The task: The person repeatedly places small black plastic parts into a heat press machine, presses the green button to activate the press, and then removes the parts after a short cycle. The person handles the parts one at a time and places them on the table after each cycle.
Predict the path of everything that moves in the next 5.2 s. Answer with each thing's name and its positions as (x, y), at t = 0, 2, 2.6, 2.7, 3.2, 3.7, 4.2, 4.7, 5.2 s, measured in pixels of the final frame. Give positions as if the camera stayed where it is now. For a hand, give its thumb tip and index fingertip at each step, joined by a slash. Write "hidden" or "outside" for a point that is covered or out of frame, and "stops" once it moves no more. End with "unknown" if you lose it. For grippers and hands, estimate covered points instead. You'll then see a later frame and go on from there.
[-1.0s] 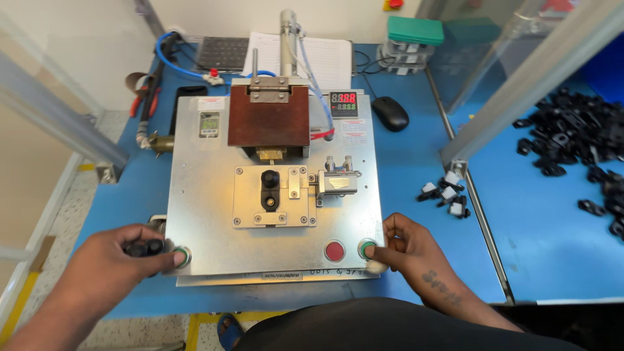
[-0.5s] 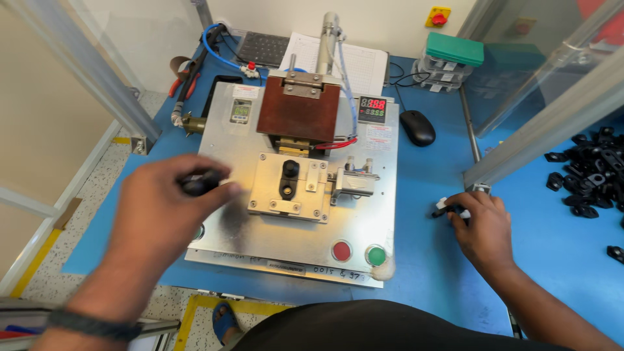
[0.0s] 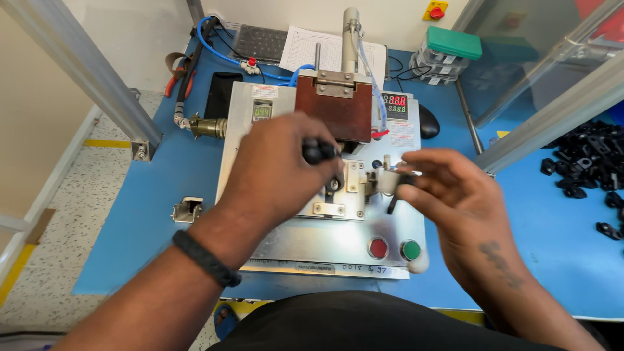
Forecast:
black plastic part with white connector: (398, 188) (329, 180) (334, 180) (335, 180) (331, 182) stops
black plastic part with white connector: hidden hidden hidden hidden hidden (483, 219) (483, 219) (482, 221) (445, 202)
right hand: (404, 194)/(404, 166) (335, 173)/(340, 161) (338, 168)/(344, 159) (341, 169)/(348, 162) (337, 172)/(340, 160) (413, 252)/(418, 258) (400, 247)/(410, 250) (478, 225)/(497, 215) (461, 193)/(452, 189)

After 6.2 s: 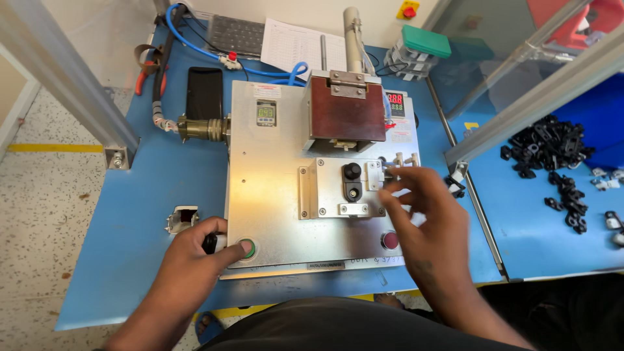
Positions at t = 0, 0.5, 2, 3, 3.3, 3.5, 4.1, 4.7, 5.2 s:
black plastic part with white connector: (214, 243) (206, 246) (187, 236) (202, 249) (196, 247) (185, 240) (337, 166) (170, 248) hidden
black plastic part with white connector: (352, 182) (352, 182) (354, 183) (348, 182) (348, 182) (348, 182) (349, 183) (194, 241) hidden
black plastic part with white connector: hidden hidden hidden (460, 191) (460, 191) (455, 189) (445, 186) (352, 181) (349, 182)
left hand: (254, 240)/(247, 243) (245, 243)/(233, 243) (207, 232)/(206, 228) (242, 247)/(229, 243) (229, 246)/(214, 233) (224, 225)/(202, 211) (362, 174)/(348, 158) (200, 229)/(194, 224) (253, 242)/(239, 234)
right hand: (382, 199)/(392, 176) (413, 240)/(413, 241) (360, 168)/(358, 163) (406, 236)/(408, 237) (412, 232)/(410, 230) (446, 188)/(464, 184) (452, 183)/(453, 174) (343, 176)/(346, 161) (421, 210)/(443, 188)

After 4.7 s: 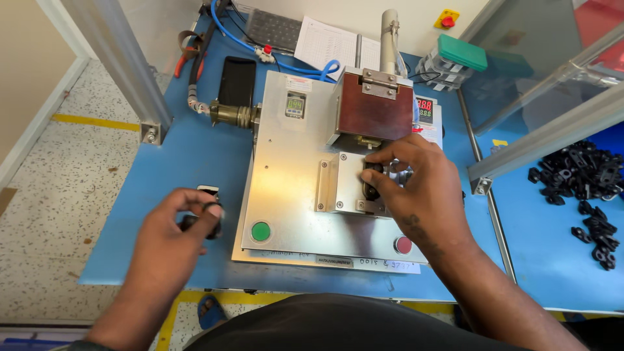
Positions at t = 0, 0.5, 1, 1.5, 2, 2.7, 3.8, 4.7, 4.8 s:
black plastic part with white connector: hidden (457, 199) (457, 199) (457, 199) (457, 199) (457, 199) (457, 199) (456, 219) (444, 213)
left hand: (219, 209)/(214, 204) (268, 229)/(254, 220) (259, 230)/(244, 224) (218, 208)/(221, 211) (220, 212)/(224, 225) (254, 229)/(250, 226) (244, 234)/(235, 230) (374, 179)/(360, 155) (381, 178)/(365, 161)
right hand: (363, 175)/(368, 160) (438, 220)/(463, 200) (420, 244)/(421, 246) (368, 174)/(368, 163) (373, 172)/(373, 163) (378, 174)/(377, 163) (415, 241)/(418, 242) (471, 218)/(464, 210) (458, 211)/(454, 198)

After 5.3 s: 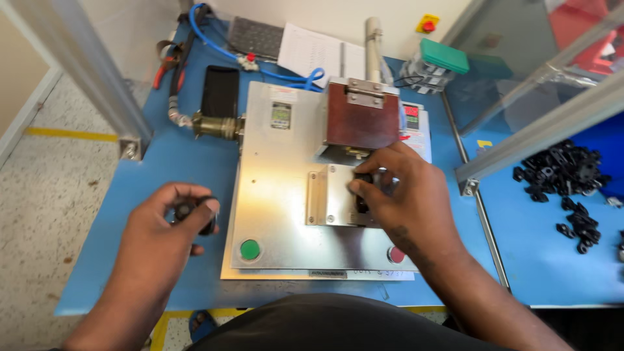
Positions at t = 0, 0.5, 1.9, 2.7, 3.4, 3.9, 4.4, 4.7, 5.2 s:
black plastic part with white connector: hidden hidden hidden hidden hidden hidden (442, 211) (453, 185) (386, 192)
left hand: (218, 204)/(213, 200) (252, 249)/(240, 244) (203, 218)/(209, 210) (254, 242)/(242, 246) (247, 246)/(229, 244) (232, 244)/(212, 242) (250, 215)/(239, 205) (353, 189)/(336, 169) (360, 191)/(355, 179)
right hand: (353, 185)/(361, 171) (406, 216)/(431, 187) (361, 181)/(363, 170) (362, 182)/(366, 173) (417, 254)/(416, 250) (406, 249)/(410, 250) (442, 206)/(448, 204) (457, 186)/(456, 178) (381, 180)/(382, 169)

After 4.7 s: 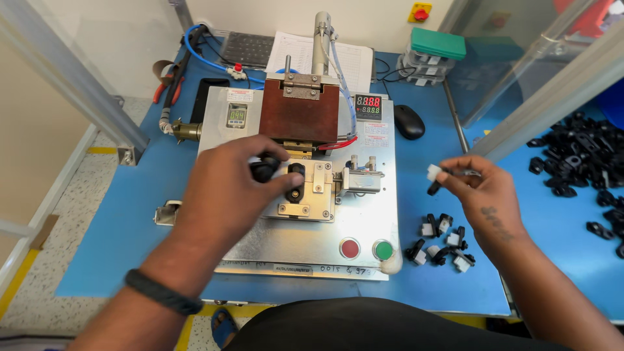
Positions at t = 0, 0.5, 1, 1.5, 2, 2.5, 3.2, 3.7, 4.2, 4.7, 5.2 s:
black plastic part with white connector: (294, 182) (296, 186) (176, 177) hidden hidden hidden hidden hidden hidden hidden hidden
black plastic part with white connector: (436, 178) (315, 181) (300, 186) (298, 182) (298, 182) (298, 182) (303, 181) (308, 181) (296, 183) stops
left hand: (295, 181)/(280, 162) (298, 182)/(291, 170) (172, 171)/(171, 167) (208, 234)/(194, 225) (213, 243)/(197, 233) (47, 264)/(19, 256) outside outside (226, 246)/(231, 234) (212, 241)/(213, 240) (190, 223)/(174, 209)
right hand: (440, 178)/(441, 171) (311, 169)/(315, 159) (293, 176)/(299, 165) (382, 226)/(402, 203) (382, 245)/(394, 252) (338, 179)/(350, 151) (316, 170)/(324, 162) (327, 171)/(336, 169) (385, 220)/(400, 214) (385, 250)/(394, 251) (427, 261)/(430, 243)

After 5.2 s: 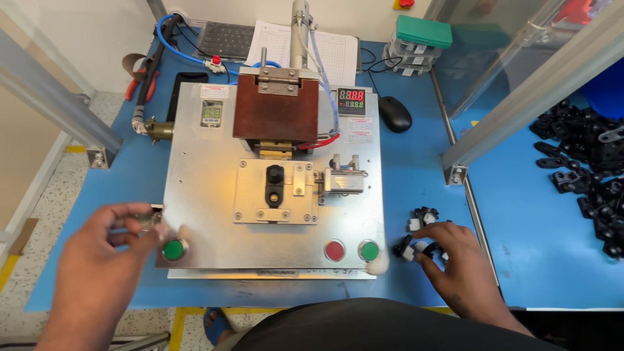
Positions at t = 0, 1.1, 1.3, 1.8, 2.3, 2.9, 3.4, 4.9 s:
black plastic part with white connector: (274, 185) (154, 196) (149, 238) (156, 248) (158, 245) (141, 243) (150, 239) (151, 248)
black plastic part with white connector: (425, 248) (286, 184) (282, 187) (282, 185) (282, 185) (288, 184) (303, 184) (286, 188)
left hand: (166, 229)/(148, 214) (152, 188)/(151, 182) (148, 214)/(159, 217) (199, 245)/(199, 236) (195, 244)/(191, 240) (162, 234)/(163, 221) (177, 234)/(181, 233) (187, 246)/(181, 246)
right hand: (415, 257)/(418, 239) (281, 182)/(291, 162) (275, 183)/(284, 163) (378, 237)/(400, 224) (367, 243)/(377, 246) (280, 176)/(286, 164) (290, 174)/(297, 170) (366, 247)/(375, 245)

